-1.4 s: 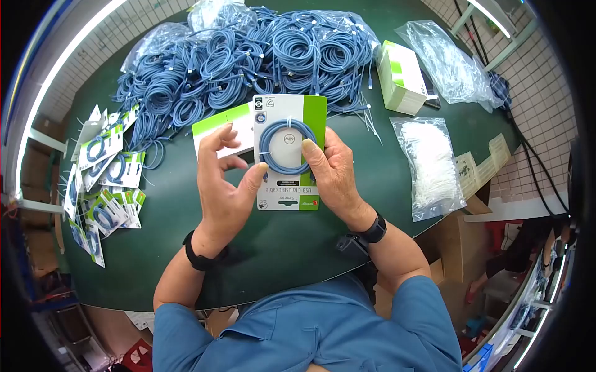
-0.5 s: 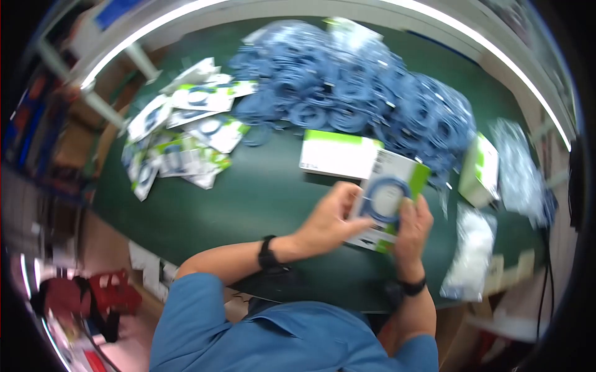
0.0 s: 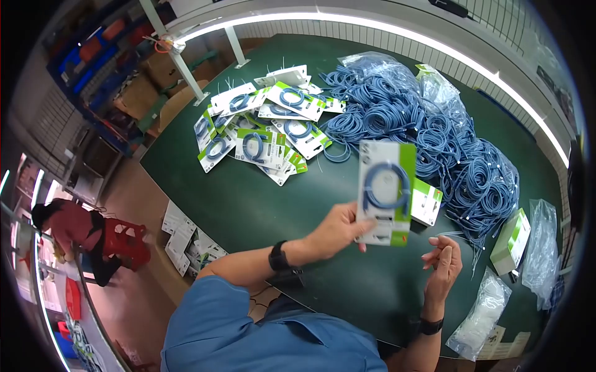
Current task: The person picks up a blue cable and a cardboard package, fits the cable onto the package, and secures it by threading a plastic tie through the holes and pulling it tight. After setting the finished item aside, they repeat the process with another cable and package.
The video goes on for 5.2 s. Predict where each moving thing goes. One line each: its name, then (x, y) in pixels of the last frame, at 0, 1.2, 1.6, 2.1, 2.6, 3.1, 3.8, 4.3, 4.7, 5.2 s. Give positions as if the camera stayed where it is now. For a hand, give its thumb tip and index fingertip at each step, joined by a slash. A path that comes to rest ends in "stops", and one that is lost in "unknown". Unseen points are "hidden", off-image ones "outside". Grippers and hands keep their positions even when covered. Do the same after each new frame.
coiled blue cable: hidden hidden (387, 127) (423, 191) (429, 244) (428, 229) (427, 248) (447, 231) (431, 239) (410, 252)
left hand: (374, 221)/(382, 216) (388, 172)/(393, 164) (388, 151)/(394, 143) (425, 168)/(427, 175) (434, 219)/(437, 227) (430, 218)/(432, 217) (434, 248)/(445, 240) (436, 238)/(441, 226) (424, 211)/(433, 213) (419, 225)/(421, 238)
right hand: (451, 246)/(440, 237) (422, 247)/(418, 245) (420, 248)/(417, 247) (434, 246)/(428, 243) (454, 247)/(432, 251) (448, 243)/(433, 241) (442, 253)/(428, 247) (456, 240)/(447, 234) (450, 240)/(432, 240) (422, 247)/(407, 262)

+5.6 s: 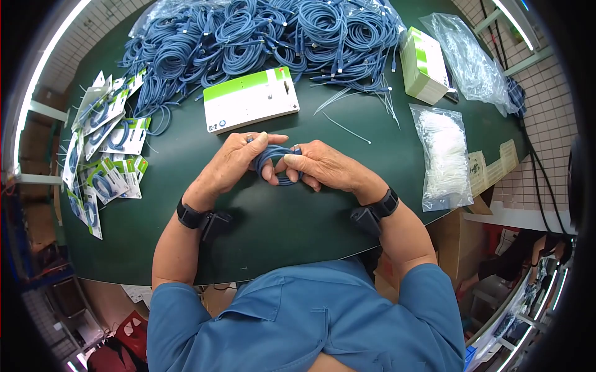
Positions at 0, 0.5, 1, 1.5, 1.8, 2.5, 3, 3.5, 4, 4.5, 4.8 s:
coiled blue cable: (277, 164) (280, 163) (284, 160) (304, 118) (302, 120) (286, 122) (304, 154) (313, 110) (325, 99) (323, 98) (333, 87)
green and white cardboard backing card: (250, 99) (250, 99) (250, 99) (250, 99) (250, 99) (250, 99) (250, 99) (250, 99) (256, 93) (246, 91) (269, 132)
left hand: (266, 130)/(283, 139) (277, 156)/(284, 144) (281, 157)/(285, 129) (340, 172)/(342, 113) (318, 164)/(332, 132) (302, 165)/(311, 153) (295, 188)/(317, 183) (268, 131)/(266, 93) (250, 125)/(245, 78) (230, 104)/(236, 90) (236, 150)/(242, 139)
right hand: (284, 155)/(287, 177) (283, 168)/(292, 182) (292, 164)/(296, 178) (323, 129)/(314, 151) (322, 118)/(321, 105) (309, 167)/(312, 133) (329, 180)/(322, 161) (323, 141)/(320, 129) (330, 124)/(328, 111) (331, 125)/(331, 114) (344, 119)/(345, 106)

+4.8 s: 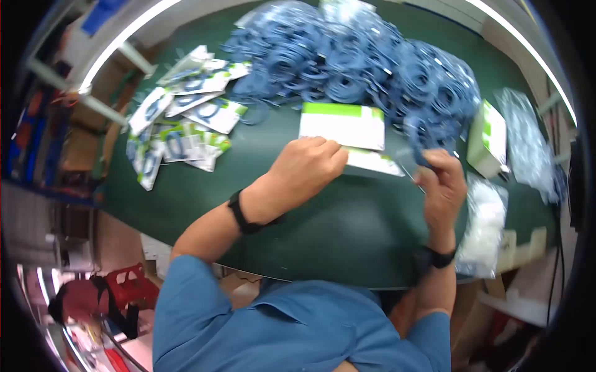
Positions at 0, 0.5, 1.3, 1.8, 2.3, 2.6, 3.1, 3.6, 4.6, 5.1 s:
coiled blue cable: (421, 141) (393, 150) (378, 167) (375, 164) (369, 167) (370, 170) (363, 155) (343, 127) (418, 260) (420, 270)
green and white cardboard backing card: (359, 160) (376, 182) (366, 173) (367, 172) (361, 178) (363, 180) (355, 159) (342, 134) (374, 241) (378, 257)
white plastic zip tie: hidden hidden hidden hidden hidden hidden hidden (396, 173) (429, 164) (422, 217)
left hand: (330, 165)/(339, 158) (366, 183)/(367, 170) (363, 184)/(371, 177) (370, 172)/(371, 165) (364, 164)/(363, 161) (365, 167)/(364, 162) (359, 153)/(359, 148) (337, 128)/(334, 123) (366, 233)/(386, 220) (362, 245)/(388, 238)
right hand: (421, 169)/(426, 159) (385, 171)/(392, 161) (380, 195)/(383, 184) (374, 193)/(376, 180) (366, 195)/(367, 180) (367, 198)/(367, 182) (389, 179)/(393, 167) (403, 177)/(411, 177) (422, 171)/(422, 161) (397, 216)/(403, 207)

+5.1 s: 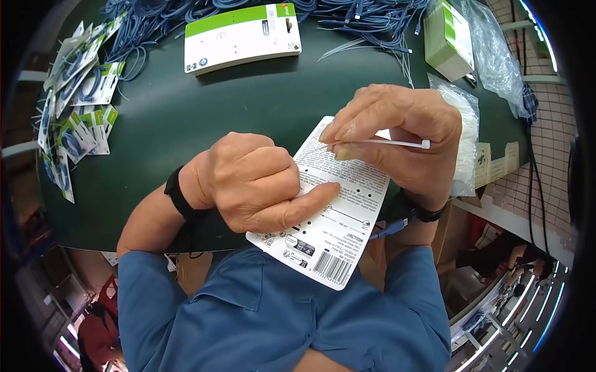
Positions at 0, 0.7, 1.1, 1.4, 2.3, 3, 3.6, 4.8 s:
coiled blue cable: (391, 229) (393, 221) (398, 198) (282, 33) (300, 11) (318, 27) (318, 23) (328, 38)
green and white cardboard backing card: (326, 202) (325, 205) (325, 178) (288, 33) (306, 11) (317, 20) (316, 20) (324, 29)
white plastic zip tie: (382, 142) (349, 158) (340, 111) (275, 92) (292, 85) (303, 107) (303, 116) (332, 38)
left hand: (294, 198)/(329, 188) (298, 192)/(330, 178) (311, 166)/(331, 146) (279, 56)/(274, 36) (289, 8)/(286, 8) (302, 35)/(301, 22) (306, 23)/(294, 5) (317, 40)/(314, 35)
right hand: (336, 152)/(345, 137) (329, 170)/(330, 161) (338, 120)/(336, 92) (389, 63)/(411, 51) (292, 113)/(296, 108) (304, 90)/(306, 79) (305, 97)/(304, 89) (339, 59)/(333, 41)

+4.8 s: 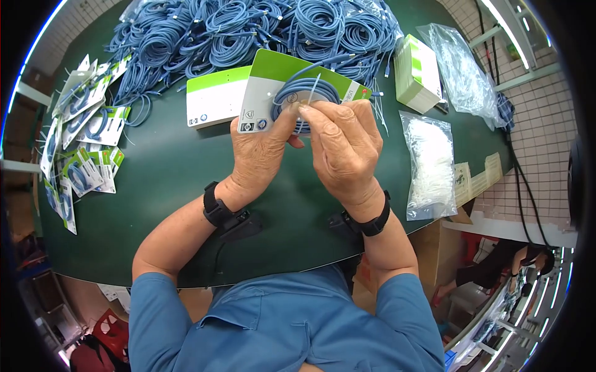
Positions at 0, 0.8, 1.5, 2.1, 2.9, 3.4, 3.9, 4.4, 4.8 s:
coiled blue cable: (305, 100) (305, 104) (307, 104) (308, 105) (306, 107) (304, 100) (330, 138) (330, 147) (326, 145)
green and white cardboard backing card: (303, 93) (299, 90) (299, 90) (300, 92) (302, 96) (305, 95) (335, 126) (336, 136) (336, 137)
white plastic zip tie: (308, 102) (302, 127) (303, 133) (305, 134) (296, 136) (301, 125) (319, 159) (316, 164) (319, 149)
left hand: (297, 104)/(295, 98) (294, 112)/(299, 97) (297, 108)/(296, 98) (297, 111)/(297, 98) (295, 110)/(294, 107) (295, 106)/(294, 102) (321, 131)/(318, 118) (324, 143)/(320, 124) (322, 141)/(320, 130)
right hand: (315, 118)/(308, 107) (312, 145)/(302, 142) (311, 140)/(308, 137) (312, 132)/(313, 131) (311, 137)/(305, 130) (316, 126)/(311, 117) (379, 134)/(362, 121) (361, 147)/(341, 127) (338, 123)/(331, 117)

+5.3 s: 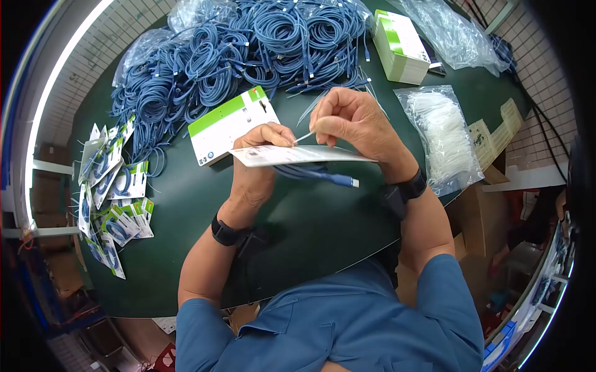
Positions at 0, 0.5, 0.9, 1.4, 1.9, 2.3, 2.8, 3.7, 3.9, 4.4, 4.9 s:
coiled blue cable: (304, 171) (280, 126) (276, 178) (275, 175) (275, 175) (277, 176) (283, 178) (295, 180) (298, 180) (313, 183) (314, 183)
green and white cardboard backing card: (303, 155) (287, 121) (287, 167) (283, 168) (282, 168) (283, 169) (293, 169) (306, 171) (309, 172) (324, 176) (323, 179)
white plastic zip tie: (304, 138) (284, 146) (284, 189) (280, 186) (277, 186) (277, 186) (283, 156) (298, 157) (301, 157) (313, 161) (310, 163)
white plastic zip tie: hidden hidden hidden hidden hidden hidden hidden (341, 117) (346, 120) (330, 124) (320, 127)
left hand: (294, 149)/(289, 142) (247, 142)/(228, 121) (260, 181)/(255, 146) (264, 174)/(262, 156) (263, 174)/(262, 168) (263, 175)/(263, 170) (265, 177)/(267, 173) unknown
right hand: (319, 120)/(322, 122) (325, 100)/(322, 92) (302, 148)/(298, 136) (287, 160)/(286, 150) (289, 163)/(292, 155) (293, 166)/(295, 159) (345, 101)/(347, 95) (361, 121)/(363, 120) (366, 118)/(368, 116) (324, 117)/(326, 114) (310, 115)/(313, 125)

